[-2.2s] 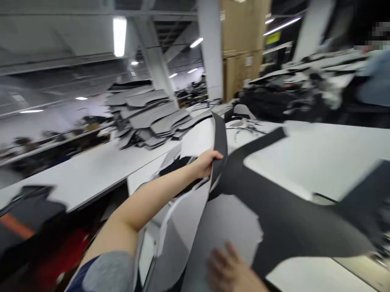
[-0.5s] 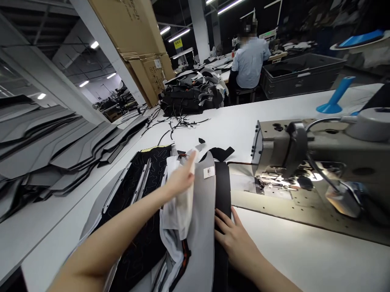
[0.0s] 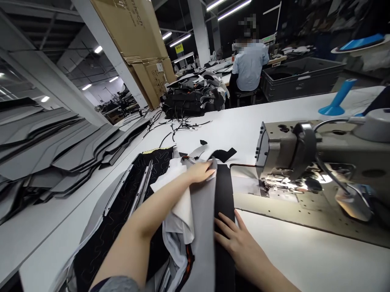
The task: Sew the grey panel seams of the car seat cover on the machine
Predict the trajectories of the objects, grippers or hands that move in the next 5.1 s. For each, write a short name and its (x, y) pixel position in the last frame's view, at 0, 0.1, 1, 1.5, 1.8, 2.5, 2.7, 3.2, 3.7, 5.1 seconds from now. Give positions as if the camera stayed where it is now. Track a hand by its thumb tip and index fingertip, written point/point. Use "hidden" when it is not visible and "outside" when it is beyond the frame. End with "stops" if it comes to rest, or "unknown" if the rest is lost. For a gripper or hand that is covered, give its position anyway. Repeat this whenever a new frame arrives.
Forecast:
grey and black car seat cover: (165, 227) (161, 227) (177, 231) (180, 232) (180, 233) (182, 237) (183, 237) (181, 237) (187, 232) (181, 234)
black fabric panel: (225, 251) (224, 252) outside outside outside outside outside outside (280, 289) hidden
left hand: (214, 169)/(214, 161) (218, 172)/(214, 157) (258, 197)/(262, 191) (264, 199)/(268, 198) (263, 198)/(266, 193) (266, 194)/(269, 198) (268, 195)/(267, 197) (266, 243)/(265, 207) (274, 222)/(267, 193) (149, 275)/(155, 245)
right hand: (228, 248)/(210, 233) (226, 246)/(208, 229) (253, 290)/(248, 289) outside/(249, 282) (264, 288)/(252, 274) (262, 282)/(250, 268) outside/(249, 285) outside outside unknown

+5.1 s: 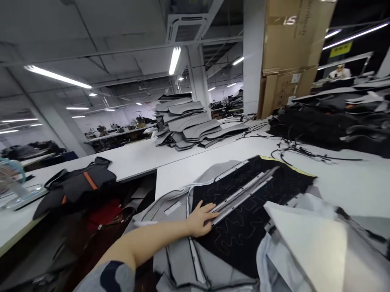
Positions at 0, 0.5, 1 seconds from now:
grey and black car seat cover: (244, 231) (253, 205) (241, 217)
left hand: (210, 227)/(220, 216) (237, 199)/(244, 196) outside

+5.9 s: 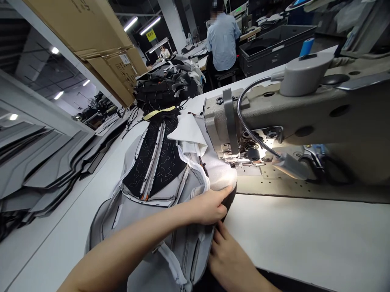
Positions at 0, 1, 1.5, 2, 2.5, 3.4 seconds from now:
grey and black car seat cover: (165, 191) (167, 183) (171, 181) (168, 181) (163, 180) (167, 185)
black fabric panel: (202, 282) (191, 263) (200, 257) (198, 255) (206, 247) (217, 249)
left hand: (221, 208)/(233, 185) (224, 199)/(231, 172) (226, 189)/(233, 167) (225, 191)/(232, 171) (228, 182)/(231, 174) (228, 185)/(231, 182)
right hand: (196, 254)/(191, 251) (222, 246)/(214, 240) (229, 236)/(220, 230) (236, 232)/(221, 225) (239, 222)/(220, 215) (239, 230)/(222, 215)

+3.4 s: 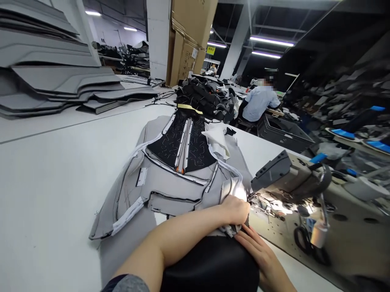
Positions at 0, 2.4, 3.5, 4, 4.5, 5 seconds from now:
grey and black car seat cover: (180, 178) hidden (159, 169) (162, 172) (156, 175) (153, 174)
black fabric panel: (210, 266) hidden (92, 271) stops
black-handled scissors: (310, 242) (308, 240) hidden hidden (290, 262) (258, 230)
right hand: (242, 257)/(232, 236) (324, 261)/(315, 245) unknown

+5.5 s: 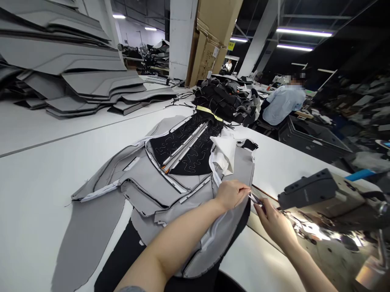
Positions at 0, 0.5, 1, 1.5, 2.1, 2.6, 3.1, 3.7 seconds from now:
black-handled scissors: (261, 204) (267, 223) outside stops
left hand: (249, 189)/(251, 190) (268, 213)/(265, 213) outside/(291, 288) (305, 280)/(303, 261) (310, 280)/(304, 250) (312, 280)/(306, 250) (318, 288)/(312, 257) (317, 285)/(314, 257)
right hand: (255, 204)/(257, 206) (260, 225)/(263, 225) (318, 247)/(308, 230) (319, 248)/(321, 243) (307, 239)/(301, 235) (307, 240)/(303, 239) unknown

